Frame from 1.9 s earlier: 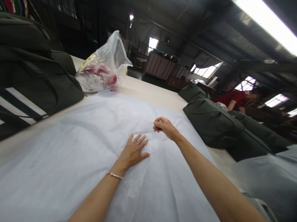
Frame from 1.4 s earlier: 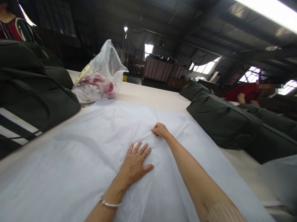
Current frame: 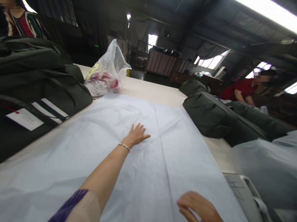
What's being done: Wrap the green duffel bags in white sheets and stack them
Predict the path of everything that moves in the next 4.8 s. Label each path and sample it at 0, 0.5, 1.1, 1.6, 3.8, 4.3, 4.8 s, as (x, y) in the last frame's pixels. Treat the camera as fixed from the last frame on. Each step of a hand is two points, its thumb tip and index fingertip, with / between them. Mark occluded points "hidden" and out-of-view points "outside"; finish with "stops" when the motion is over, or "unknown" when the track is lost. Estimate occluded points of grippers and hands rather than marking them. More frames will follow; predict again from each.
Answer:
large white wrapping sheet: (132, 157) (132, 157) (124, 206) (128, 206) (128, 186) (125, 182) (127, 177)
left hand: (149, 134)/(147, 130) outside outside unknown

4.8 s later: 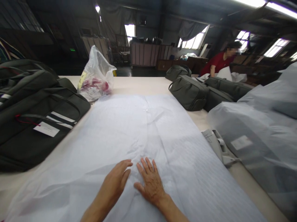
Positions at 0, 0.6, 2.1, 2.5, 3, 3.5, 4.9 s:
large white wrapping sheet: (135, 154) (133, 145) (137, 151) stops
left hand: (126, 172)/(129, 167) (138, 165)/(141, 166) (142, 164)/(141, 158) (141, 165)/(143, 159) (142, 166)/(144, 159) (142, 166)/(143, 159) (143, 163)/(144, 159)
right hand: (137, 184)/(137, 164) (184, 173)/(180, 168) (245, 172)/(254, 180) (164, 131)/(164, 124) (145, 124)/(147, 123) (145, 125)/(150, 123) (181, 169)/(176, 155)

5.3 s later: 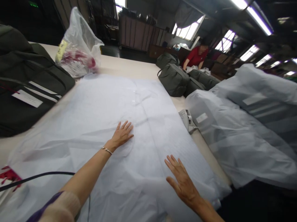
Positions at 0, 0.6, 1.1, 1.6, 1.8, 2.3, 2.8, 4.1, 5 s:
large white wrapping sheet: (123, 136) (123, 136) (123, 136) (122, 128) (121, 125) (126, 118) (125, 129) (132, 146) (127, 147)

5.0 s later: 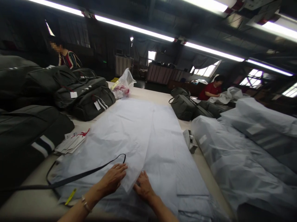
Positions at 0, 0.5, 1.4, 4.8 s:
large white wrapping sheet: (137, 142) (133, 146) (136, 144) (144, 145)
left hand: (116, 182)/(124, 179) (114, 176)/(117, 179) (109, 186)/(114, 187) (123, 211)/(133, 187)
right hand: (132, 187)/(128, 179) (139, 177)/(136, 172) (138, 203)/(138, 182) unknown

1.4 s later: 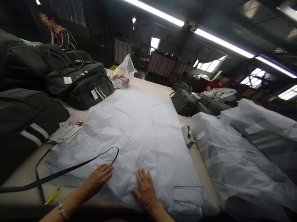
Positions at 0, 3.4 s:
large white wrapping sheet: (135, 137) (143, 138)
left hand: (106, 176)/(112, 177) (120, 199)/(130, 177)

